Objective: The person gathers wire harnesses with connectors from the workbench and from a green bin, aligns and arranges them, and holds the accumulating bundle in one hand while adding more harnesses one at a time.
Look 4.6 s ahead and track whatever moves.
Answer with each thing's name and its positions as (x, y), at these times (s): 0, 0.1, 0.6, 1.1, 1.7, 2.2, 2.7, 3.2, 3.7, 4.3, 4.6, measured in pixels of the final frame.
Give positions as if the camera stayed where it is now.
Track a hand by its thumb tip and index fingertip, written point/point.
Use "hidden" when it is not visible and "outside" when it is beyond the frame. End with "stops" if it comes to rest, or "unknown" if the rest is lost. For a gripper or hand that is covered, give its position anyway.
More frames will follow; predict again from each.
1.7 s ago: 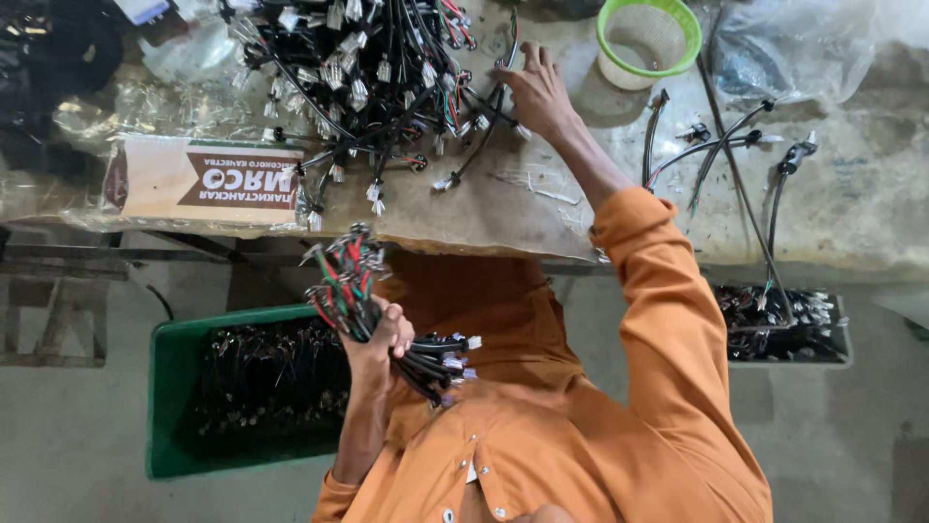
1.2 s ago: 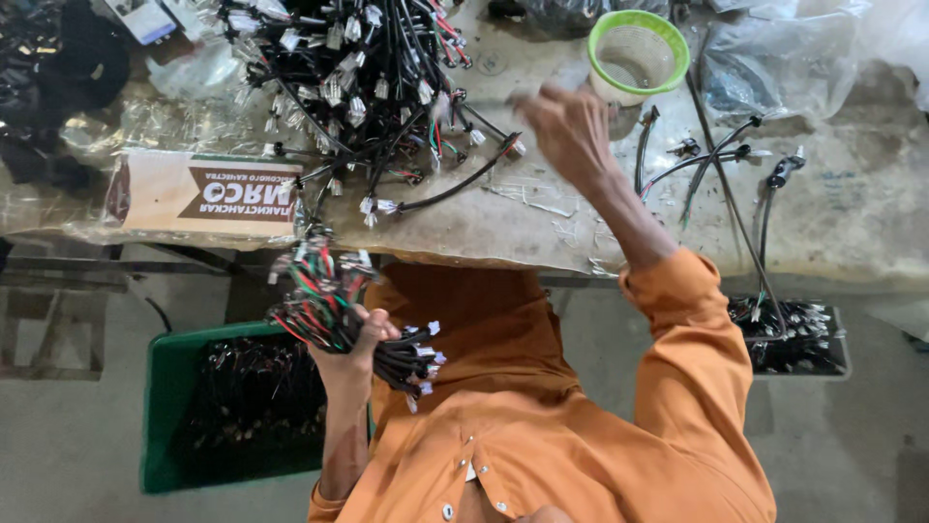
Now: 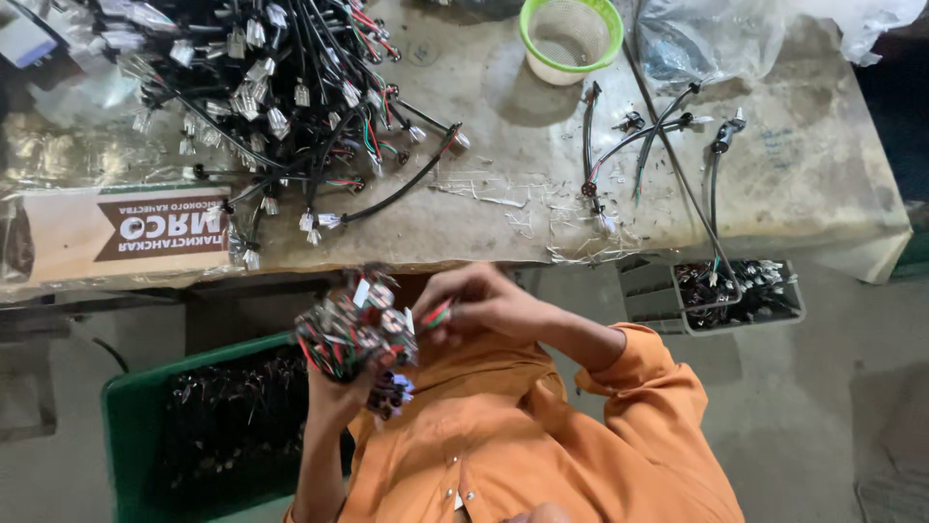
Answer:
thick bundle of wire harnesses: (360, 341) (344, 333) (336, 344) (319, 344) (312, 365) (352, 348) (370, 328) (382, 325) stops
black wire harness with connector: (431, 318) (423, 312) (405, 293) (396, 307) (324, 309) hidden hidden hidden hidden hidden hidden
black wire harness with connector: (401, 190) (401, 190) (401, 190) (401, 190) (392, 224) (417, 333) (406, 360) (422, 325) (407, 334) stops
left hand: (382, 354)/(369, 343) (373, 342)/(363, 336) (368, 342)/(353, 333) (357, 342)/(336, 337) (334, 352)/(326, 355) (390, 347)/(368, 327) (401, 343)/(383, 323) (415, 339)/(412, 336) (408, 342)/(405, 334) (409, 349)/(398, 328) (403, 345)/(391, 326)
right hand: (448, 318)/(430, 317) (459, 304)/(456, 297) (444, 272)/(432, 265) (442, 287)/(440, 273) (452, 192)/(442, 192) (455, 281)/(451, 277) (464, 342)/(469, 331) (455, 317)/(467, 310) (452, 317)/(451, 286) (454, 299)/(465, 294) (435, 304)/(445, 304)

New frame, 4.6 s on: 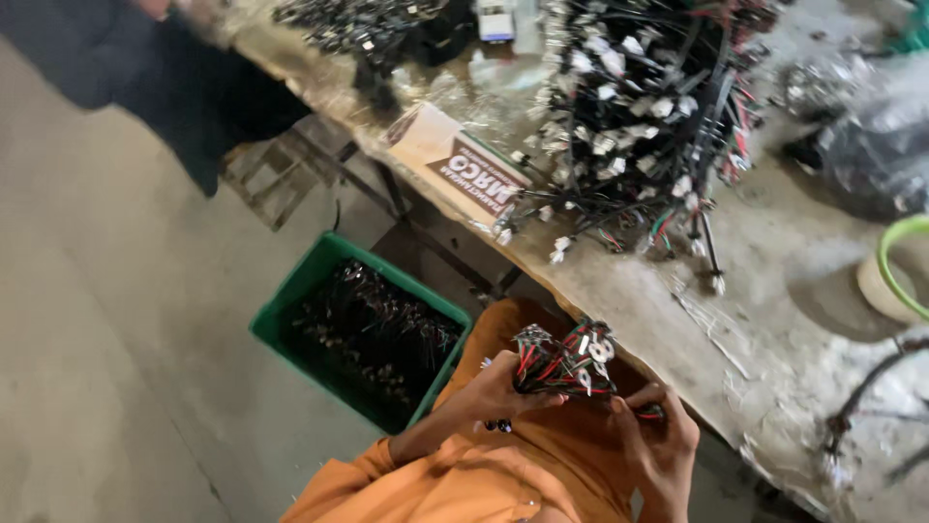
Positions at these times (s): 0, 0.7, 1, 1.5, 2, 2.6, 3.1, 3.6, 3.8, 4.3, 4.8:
thick bundle of wire harnesses: (555, 369) (560, 381) (544, 375) (518, 350) (542, 369) (277, 396) (348, 355) hidden hidden hidden hidden
black wire harness with connector: (617, 402) (608, 411) (601, 388) hidden hidden hidden hidden hidden hidden hidden hidden
left hand: (559, 402)/(561, 380) (568, 413)/(568, 401) (563, 398)/(555, 382) (543, 377)/(529, 363) (556, 403)/(556, 389) (301, 386)/(291, 390) (366, 356)/(346, 356) unknown
right hand: (615, 399)/(624, 406) (630, 409)/(641, 412) (589, 445)/(655, 385) (519, 431)/(534, 373) (573, 392)/(599, 326) (525, 397)/(520, 378) (494, 404)/(486, 383) (502, 404)/(499, 383) (491, 409)/(488, 386) (506, 419)/(508, 393) (505, 436)/(504, 402)

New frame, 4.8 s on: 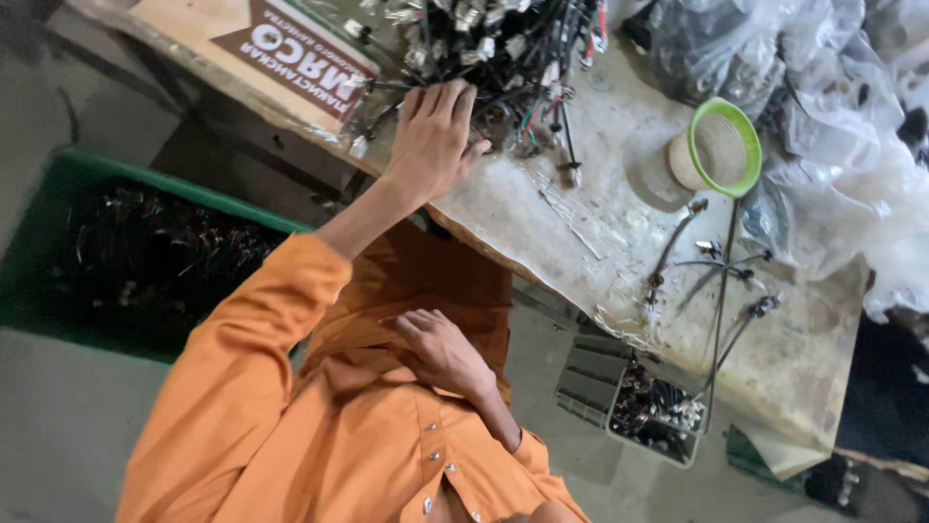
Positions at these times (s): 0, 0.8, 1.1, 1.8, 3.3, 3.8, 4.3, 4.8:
slim bundle of wire harnesses: hidden (421, 281) (401, 321) (373, 268) (382, 272) (455, 275) (387, 233) (423, 274)
black wire harness with connector: hidden (476, 129) (476, 129) (464, 150) hidden hidden hidden hidden
black wire harness with connector: hidden hidden hidden hidden (483, 214) (441, 282) (439, 297) (468, 274)
left hand: (474, 135)/(463, 104) (382, 285)/(389, 280) (365, 306)/(371, 308) (358, 278)/(363, 291) (370, 289)/(379, 299) (442, 282)/(443, 277) (386, 244)/(388, 256) (413, 273)/(415, 287)
right hand: (395, 359)/(386, 326) (465, 305)/(463, 301) (438, 356)/(452, 349) (491, 181)/(504, 171) (502, 221)/(494, 198) (461, 304)/(458, 282) (485, 341)/(491, 323) (491, 308)/(486, 316)

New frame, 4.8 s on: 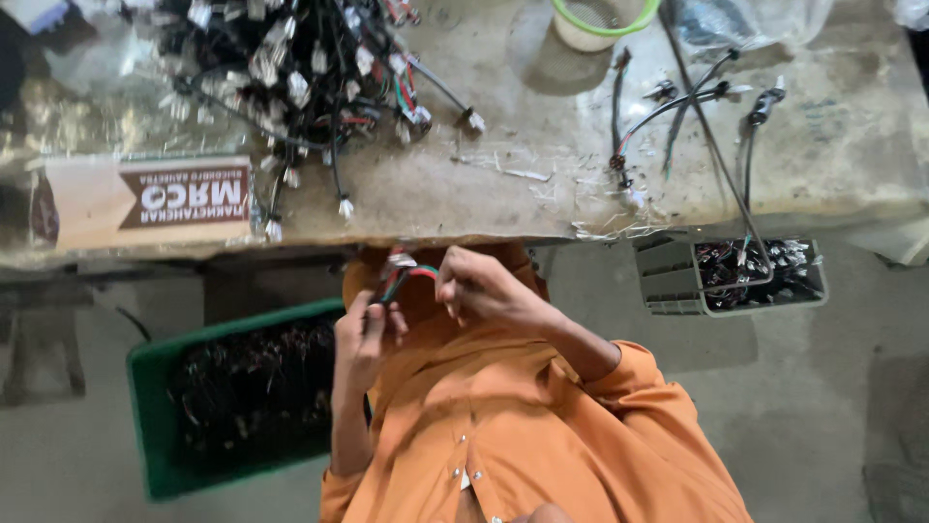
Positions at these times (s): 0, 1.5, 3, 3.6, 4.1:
slim bundle of wire harnesses: (385, 295) (389, 289) (402, 272) (397, 289) (346, 317)
black wire harness with connector: (441, 89) (441, 89) (437, 282) (435, 280) hidden
left hand: (373, 301)/(388, 309) (376, 303)/(388, 310) (393, 278)/(409, 292) (390, 299)/(406, 300) (344, 318)/(359, 310)
right hand: (437, 295)/(444, 302) (449, 171)/(457, 153) (465, 264)/(473, 254) (474, 244)/(465, 237) (419, 99)/(406, 72)

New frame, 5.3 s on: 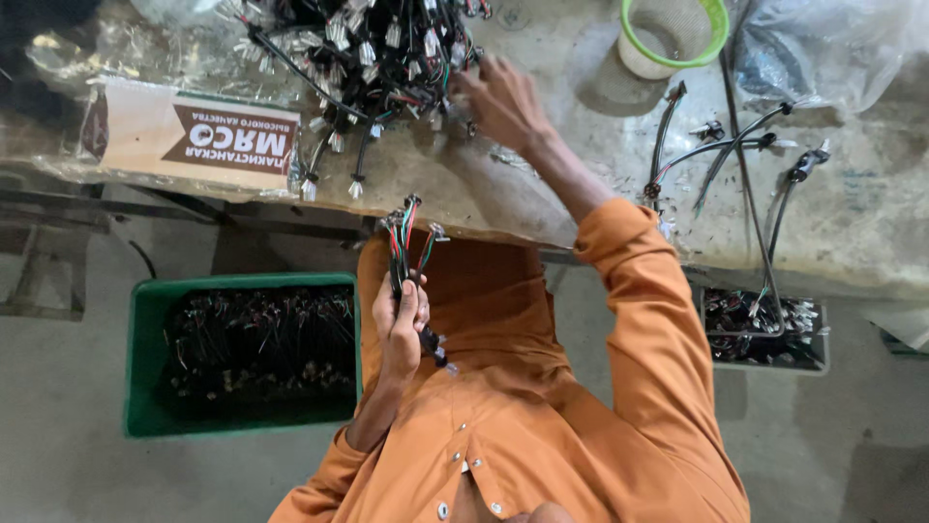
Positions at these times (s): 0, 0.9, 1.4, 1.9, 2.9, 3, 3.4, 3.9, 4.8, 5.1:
slim bundle of wire harnesses: (404, 276) (397, 278) (418, 269) (414, 291) (424, 318) (430, 314) (431, 303) (432, 287) (378, 281) (380, 277)
black wire harness with connector: hidden (493, 33) (571, 230) (444, 322) hidden hidden hidden hidden hidden hidden
black wire harness with connector: hidden hidden hidden hidden hidden hidden hidden hidden (528, 87) (519, 159)
left hand: (407, 283)/(419, 282) (410, 286)/(416, 283) (426, 281)/(435, 280) (421, 306)/(423, 302) (448, 331)/(439, 336) (451, 331)/(442, 339) (447, 316)/(438, 318) (428, 307)/(428, 314) (382, 297)/(391, 310) (384, 285)/(399, 297)
right hand: (471, 97)/(460, 74) (536, 80)/(546, 71) (566, 273)/(563, 262) (486, 338)/(497, 337) (407, 281)/(392, 238) (417, 278)/(403, 255) (449, 298)/(438, 278) (458, 283)/(469, 262) (582, 107)/(582, 90) (560, 224)/(557, 228)

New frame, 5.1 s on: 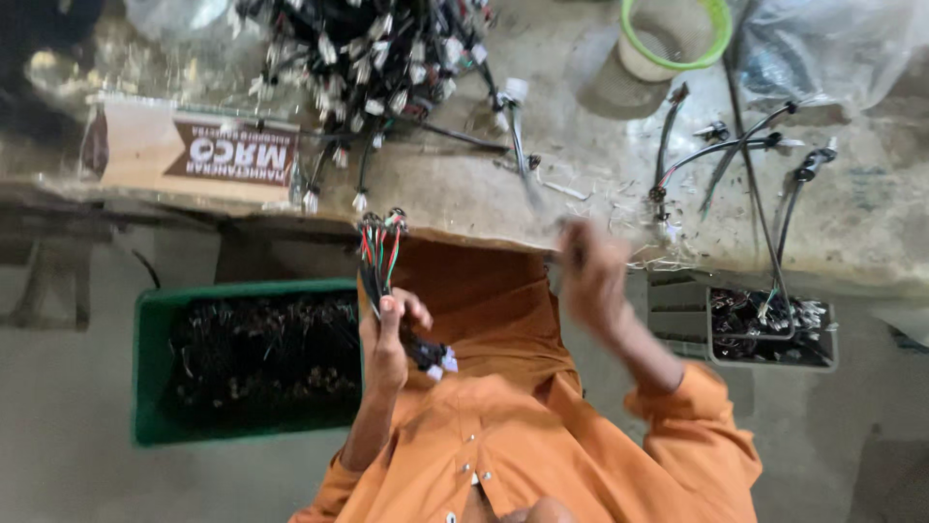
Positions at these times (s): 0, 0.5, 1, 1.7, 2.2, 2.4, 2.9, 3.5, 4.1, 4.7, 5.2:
slim bundle of wire harnesses: (386, 291) (448, 306) (422, 283) (383, 282) (480, 298) (430, 288) (367, 271) (424, 271) (365, 287) (381, 261) (433, 255)
black wire harness with connector: (524, 167) (465, 354) (435, 333) hidden hidden hidden hidden hidden hidden hidden hidden
black wire harness with connector: (462, 138) (462, 138) (462, 138) (436, 138) (451, 318) (441, 335) (413, 290) (450, 259) hidden hidden hidden
black wire harness with connector: hidden hidden hidden hidden hidden hidden hidden hidden outside (525, 96) (447, 232)
black wire harness with connector: hidden hidden hidden hidden hidden hidden hidden hidden hidden (543, 59) (508, 115)
left hand: (390, 299)/(405, 310) (442, 326)/(442, 330) (418, 308)/(417, 318) (392, 301)/(395, 310) (465, 326)/(459, 327) (426, 315)/(428, 315) (385, 285)/(383, 279) (433, 296)/(429, 288) (391, 297)/(392, 312) (401, 272)/(400, 292) (425, 245)/(452, 264)
right hand: (567, 232)/(564, 236) (547, 354)/(559, 349) (477, 364)/(472, 348) (506, 164)/(500, 145) (515, 372)/(523, 356) (597, 335)/(602, 321) (443, 291)/(440, 265) (467, 253)/(468, 240) (515, 86)/(513, 82) (596, 142)/(584, 115) (482, 353)/(459, 337)

